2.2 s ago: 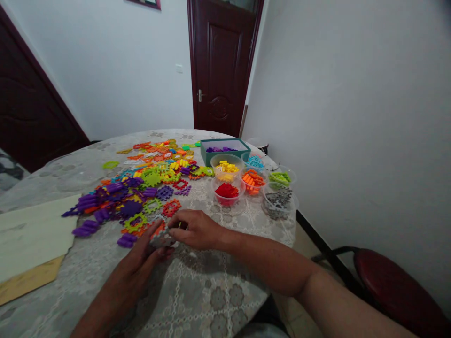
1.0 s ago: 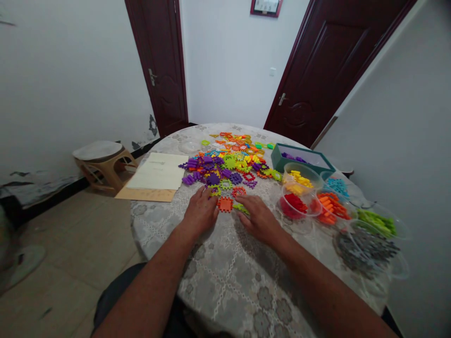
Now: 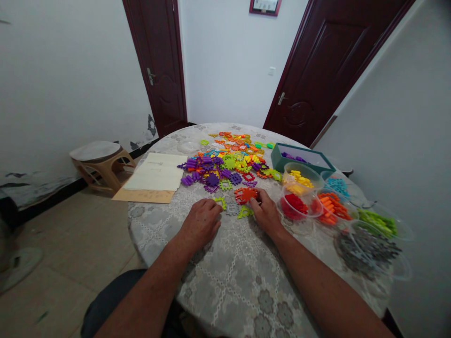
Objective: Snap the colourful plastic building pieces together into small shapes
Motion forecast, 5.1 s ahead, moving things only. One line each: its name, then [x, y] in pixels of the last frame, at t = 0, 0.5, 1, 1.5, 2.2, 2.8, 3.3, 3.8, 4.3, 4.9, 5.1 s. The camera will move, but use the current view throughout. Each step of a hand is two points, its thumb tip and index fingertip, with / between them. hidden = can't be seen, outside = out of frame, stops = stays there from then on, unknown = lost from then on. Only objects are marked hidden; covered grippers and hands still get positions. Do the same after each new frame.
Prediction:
red-orange square pieces: [245, 195] [242, 196] [247, 195] [230, 204] [215, 205] [218, 206] [236, 211] [294, 193] [296, 199] stops
lime green square frame piece: [221, 203] [221, 203] [221, 203] [221, 203] [221, 203] [221, 203] [221, 203] [221, 203] [221, 203] [232, 201] [240, 204]
left hand: [217, 221]/[222, 215] [220, 221]/[225, 214] [224, 214]/[228, 200] [230, 206]/[229, 203] [215, 198]/[214, 195] unknown
right hand: [252, 198]/[251, 190] [242, 200]/[244, 185] [243, 200]/[244, 192] [229, 214]/[227, 200] [249, 197]/[245, 195] [227, 221]/[223, 205] [242, 209]/[240, 201] [296, 191]/[297, 187] [254, 207]/[246, 199] [243, 211]/[245, 209] [239, 207]/[241, 205]

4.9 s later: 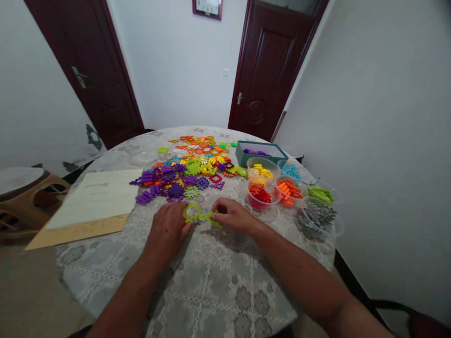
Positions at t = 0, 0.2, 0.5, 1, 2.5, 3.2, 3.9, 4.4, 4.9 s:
lime green triangle piece: [209, 218] [206, 217] [212, 211] [320, 177] hidden hidden hidden hidden hidden
lime green square frame piece: [192, 212] [199, 214] [212, 207] [321, 175] hidden hidden hidden hidden hidden
yellow toothed square piece: hidden hidden hidden hidden hidden hidden [213, 203] [225, 208] [225, 208]
left hand: [189, 222]/[189, 206] [197, 223]/[194, 208] [201, 226]/[197, 206] [181, 230]/[176, 217] [186, 244]/[188, 218] [190, 238]/[186, 216] [194, 237]/[194, 216] [191, 229]/[193, 208] [186, 222]/[192, 210]
right hand: [210, 218]/[212, 215] [205, 215]/[209, 211] [209, 211]/[208, 197] [323, 181]/[318, 173] unknown

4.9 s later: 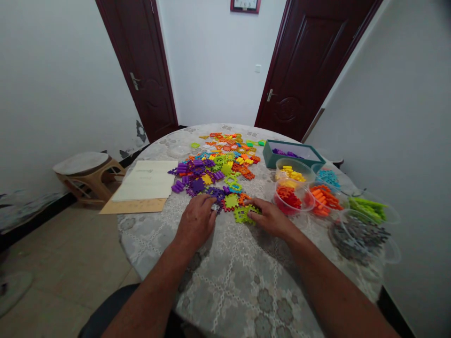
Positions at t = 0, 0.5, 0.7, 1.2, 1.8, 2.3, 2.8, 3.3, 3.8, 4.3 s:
bunch of lime green pieces: [244, 214] [246, 216] [250, 217] [254, 218] [242, 220] [245, 216] [239, 206] [280, 188] [371, 189] [364, 201]
left hand: [214, 212]/[220, 201] [238, 227]/[243, 206] [241, 222]/[241, 203] [229, 215]/[232, 212] [232, 215]/[234, 212] [230, 214]/[232, 211] [234, 203]/[233, 208] [203, 200]/[201, 198] unknown
right hand: [250, 214]/[242, 207] [253, 217]/[248, 215] [253, 218]/[249, 216] [253, 218]/[250, 215] [244, 218]/[240, 213] [247, 215]/[246, 214] [243, 206]/[239, 202] [284, 191]/[283, 184] [380, 193]/[370, 186] [379, 192]/[368, 186]

